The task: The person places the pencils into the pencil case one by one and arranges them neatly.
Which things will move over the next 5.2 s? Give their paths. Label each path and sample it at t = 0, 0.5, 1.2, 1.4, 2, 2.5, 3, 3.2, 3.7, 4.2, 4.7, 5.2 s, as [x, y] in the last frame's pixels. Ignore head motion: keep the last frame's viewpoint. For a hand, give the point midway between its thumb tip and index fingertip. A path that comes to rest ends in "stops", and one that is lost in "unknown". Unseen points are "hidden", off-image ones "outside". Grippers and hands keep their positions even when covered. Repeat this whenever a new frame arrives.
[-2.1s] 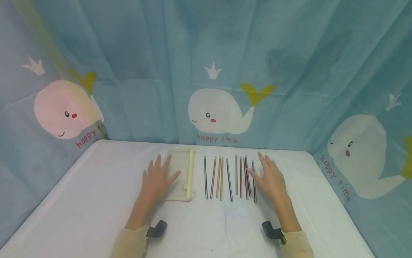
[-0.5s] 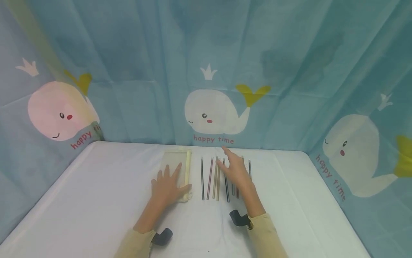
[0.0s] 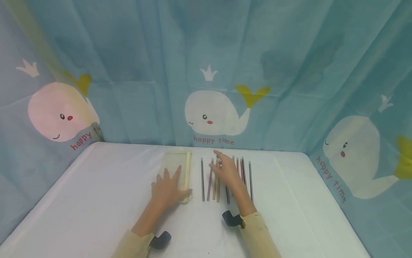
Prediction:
dark blue-black pencil: [203, 179] [203, 179] [203, 179] [203, 179] [203, 179] [202, 179] [202, 179] [202, 179] [202, 178] [202, 178] [197, 178] [193, 177]
left hand: [180, 179] [180, 182] [179, 185] [179, 186] [178, 187] [177, 187] stops
right hand: [208, 158] [201, 161] [195, 165] [195, 167] [196, 170] [196, 173] [197, 173] [197, 173] [197, 173] [197, 172] [192, 172] [188, 172]

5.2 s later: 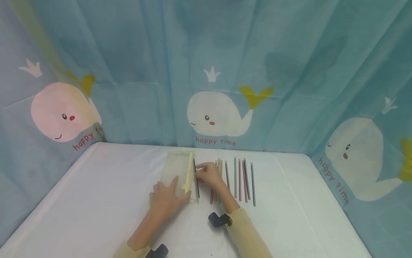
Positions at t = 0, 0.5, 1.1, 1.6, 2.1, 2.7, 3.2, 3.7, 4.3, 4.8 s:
dark blue-black pencil: [196, 178] [194, 176] [192, 176] [188, 176] [184, 176] [165, 178] stops
right hand: [190, 172] [188, 170] [187, 169] [185, 169] [183, 168] [182, 168] [189, 169] [199, 168] [207, 166] [209, 167]

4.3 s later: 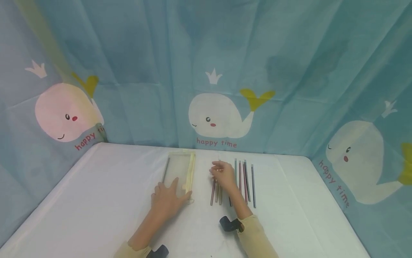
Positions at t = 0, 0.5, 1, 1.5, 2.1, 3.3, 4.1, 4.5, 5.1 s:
red striped pencil: [214, 183] [214, 185] [214, 185] [212, 185] [211, 184] [212, 179] [206, 179] [201, 179] [197, 179]
right hand: [207, 167] [210, 168] [207, 170] [204, 173] [203, 177] [206, 173] [200, 175] [195, 176] [189, 173]

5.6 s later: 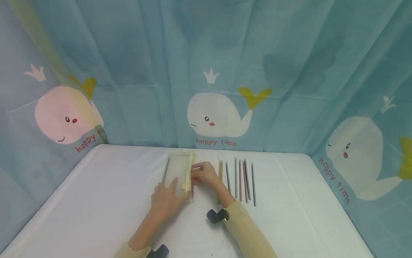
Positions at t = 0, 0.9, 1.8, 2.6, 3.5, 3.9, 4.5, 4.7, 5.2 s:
red striped pencil: [192, 178] hidden [166, 178] stops
yellow striped pencil: [220, 174] [220, 174] [220, 174] [220, 174] [220, 174] [220, 174] [216, 183] [215, 183] [213, 183]
right hand: [188, 172] [184, 173] [189, 173] [201, 173] [209, 169] [213, 168] [210, 171] [208, 173] [207, 175]

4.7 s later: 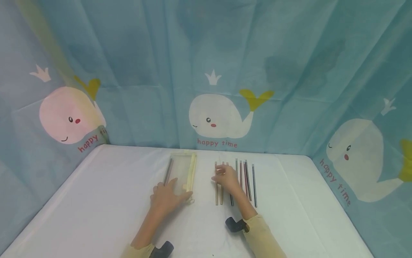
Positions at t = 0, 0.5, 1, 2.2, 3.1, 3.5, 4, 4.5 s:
yellow striped pencil: [216, 183] [214, 183] [214, 182] [215, 180] [209, 181] [205, 181] [201, 181] [198, 180]
right hand: [210, 173] [208, 176] [208, 177] [210, 173] [204, 174] [200, 175] [196, 174] [193, 173]

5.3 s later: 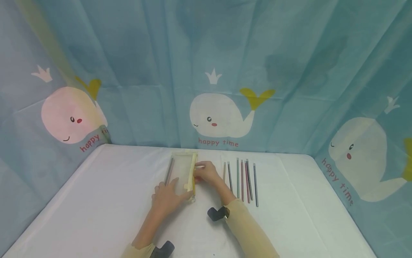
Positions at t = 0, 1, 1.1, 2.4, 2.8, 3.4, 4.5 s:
yellow striped pencil: [194, 179] hidden hidden [172, 177] stops
right hand: [189, 171] [185, 173] [185, 174] [195, 172] [202, 171] [210, 170] [217, 171]

